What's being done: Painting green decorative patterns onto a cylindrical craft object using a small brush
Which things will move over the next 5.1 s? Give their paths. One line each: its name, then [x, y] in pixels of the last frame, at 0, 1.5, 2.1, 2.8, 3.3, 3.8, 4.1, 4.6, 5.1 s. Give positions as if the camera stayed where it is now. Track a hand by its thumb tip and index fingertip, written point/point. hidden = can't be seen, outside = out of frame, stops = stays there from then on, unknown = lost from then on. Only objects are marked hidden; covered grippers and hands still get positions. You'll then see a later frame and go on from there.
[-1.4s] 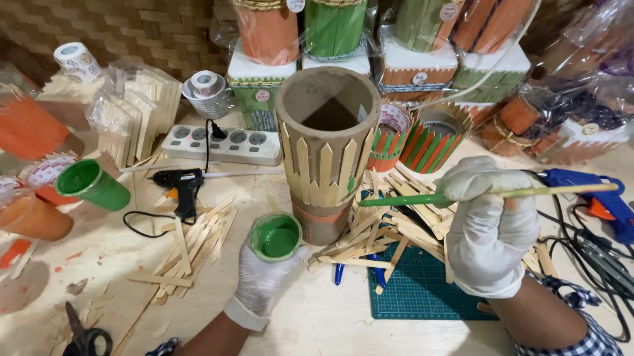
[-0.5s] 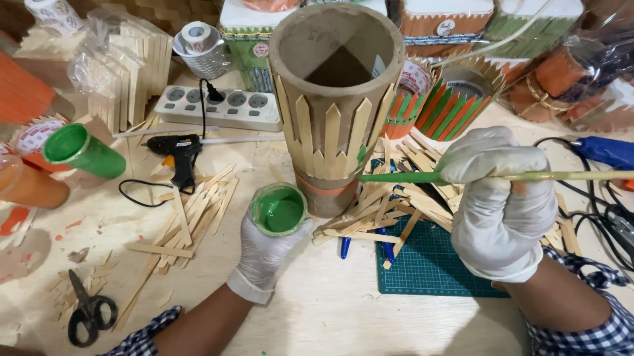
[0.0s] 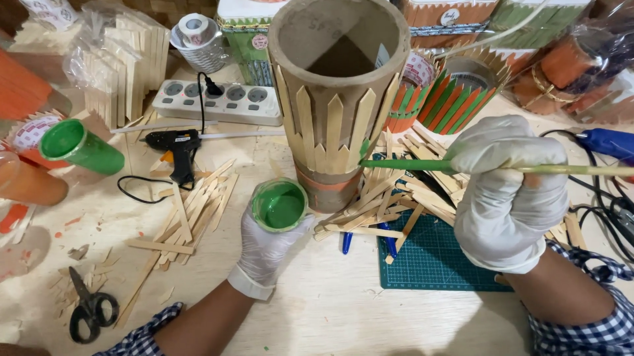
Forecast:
long paintbrush with green-stained tip: [505, 168] [512, 173] [514, 169] [533, 173] [542, 171] [551, 167] [570, 180] outside [516, 179]
right hand: [504, 169]/[492, 157] [507, 175]/[505, 162] [521, 171]/[499, 161] [534, 175]/[511, 165] [557, 176]/[527, 160] [571, 172]/[536, 158] [609, 189]/[573, 177] outside/[609, 199] [495, 180]/[498, 150]

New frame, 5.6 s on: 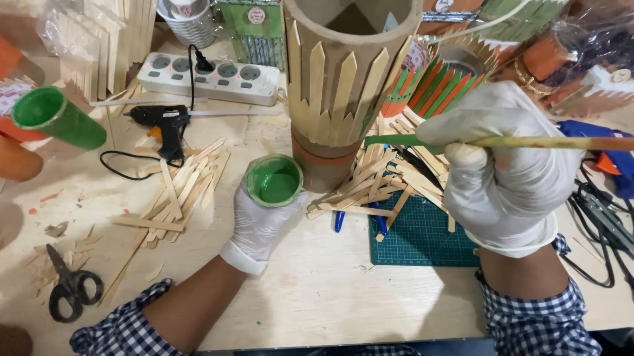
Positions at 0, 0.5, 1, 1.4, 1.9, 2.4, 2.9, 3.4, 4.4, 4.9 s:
long paintbrush with green-stained tip: [497, 142] [464, 148] [453, 154] [452, 155] [467, 156] [459, 149] [487, 132] [463, 136] [585, 117] outside
left hand: [305, 191]/[280, 162] [310, 195]/[283, 164] [311, 196]/[284, 164] [289, 186]/[279, 161] [310, 194]/[283, 161] [310, 195]/[283, 163] [305, 192]/[282, 160] [266, 164]/[279, 159] [306, 195]/[283, 164] [302, 190]/[274, 157]
right hand: [459, 141]/[448, 120] [442, 149]/[455, 138] [433, 157]/[454, 151] [428, 155]/[432, 138] [441, 156]/[439, 133] [438, 156]/[459, 149] [465, 135]/[477, 112] [437, 135]/[424, 125] outside/[603, 79] unknown

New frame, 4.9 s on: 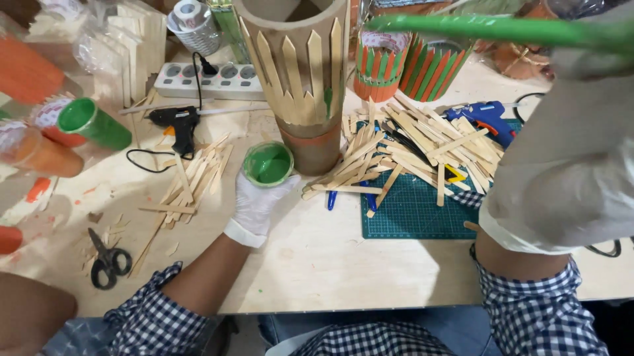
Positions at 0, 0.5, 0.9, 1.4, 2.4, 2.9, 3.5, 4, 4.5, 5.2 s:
long paintbrush with green-stained tip: [576, 104] outside [598, 115] [545, 25] [435, 53] [431, 50] [431, 52] [449, 61] [451, 58] [306, 190]
small plastic cup of green paint: [268, 164] [271, 163] [271, 165] [271, 171] [268, 175] [272, 178] [269, 177] [270, 176] [270, 177] [278, 192]
left hand: [302, 179]/[274, 151] [302, 176]/[281, 151] [303, 177]/[279, 151] [300, 180]/[279, 155] [299, 187]/[279, 157] [278, 180]/[273, 159] [298, 188]/[279, 159] [298, 189]/[278, 160] [299, 190]/[277, 159] [274, 176]/[282, 170]

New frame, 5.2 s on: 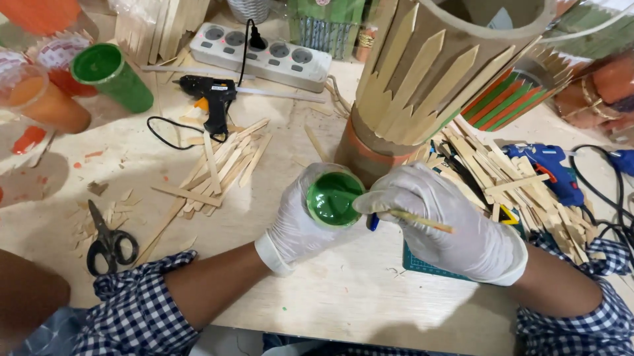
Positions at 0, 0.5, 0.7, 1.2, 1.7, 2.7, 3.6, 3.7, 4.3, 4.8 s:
long paintbrush with green-stained tip: [392, 212] [383, 202] [400, 193] [559, 138] outside [613, 108] outside [612, 135] [597, 130] [585, 135]
small plastic cup of green paint: [335, 200] [335, 203] [333, 200] [336, 196] [330, 196] [328, 195] [324, 194] stops
left hand: [335, 181]/[344, 176] [330, 177]/[345, 176] [324, 170]/[338, 174] [360, 214]/[345, 167] [358, 220]/[339, 170] [356, 215]/[337, 170] [350, 215]/[330, 169] [349, 215]/[329, 168] [335, 202]/[327, 171] [346, 214]/[327, 166]
right hand: [383, 212]/[360, 204] [388, 212]/[358, 199] [396, 202]/[374, 189] [556, 142]/[523, 140] outside [580, 110]/[567, 98] [595, 136]/outside [578, 133]/[573, 121] [563, 127]/[581, 106] [553, 134]/[557, 119]

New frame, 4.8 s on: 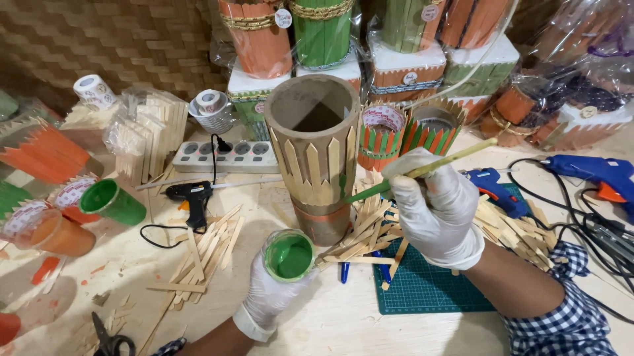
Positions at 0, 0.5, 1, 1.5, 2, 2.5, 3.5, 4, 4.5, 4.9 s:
long paintbrush with green-stained tip: [416, 173] [456, 179] [482, 193] [561, 260] [518, 221] [421, 194] [437, 172] [423, 173] [420, 183] [416, 187]
small plastic cup of green paint: [288, 256] [289, 256] [279, 247] [280, 244] [283, 243] [285, 245] stops
left hand: [314, 271]/[291, 233] [309, 270]/[291, 234] [312, 255]/[286, 225] [315, 253]/[285, 222] [321, 255]/[284, 218] [317, 254]/[288, 224] [316, 259]/[289, 227] stops
right hand: [395, 177]/[396, 167] [437, 182]/[460, 163] [452, 196]/[473, 177] [612, 281]/[566, 233] [531, 236]/[509, 203] [400, 203]/[393, 199] [412, 171]/[417, 169] [410, 176]/[419, 169] [409, 186]/[416, 180] [400, 190]/[412, 185]

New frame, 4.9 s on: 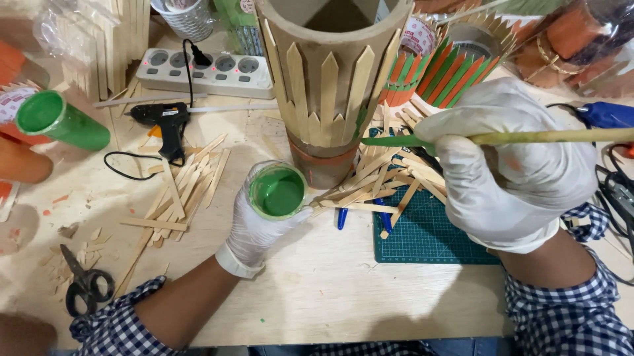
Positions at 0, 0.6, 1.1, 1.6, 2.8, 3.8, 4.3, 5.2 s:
long paintbrush with green-stained tip: [487, 139] [487, 137] [501, 139] [511, 136] [542, 168] [492, 151] [517, 153] [547, 155]
right hand: [449, 139]/[498, 139] [447, 136]/[493, 139] [456, 138]/[503, 138] [465, 133]/[549, 137] [485, 152]/[620, 173] [450, 139]/[543, 142] [471, 139]/[513, 148] [510, 138]/[520, 126]

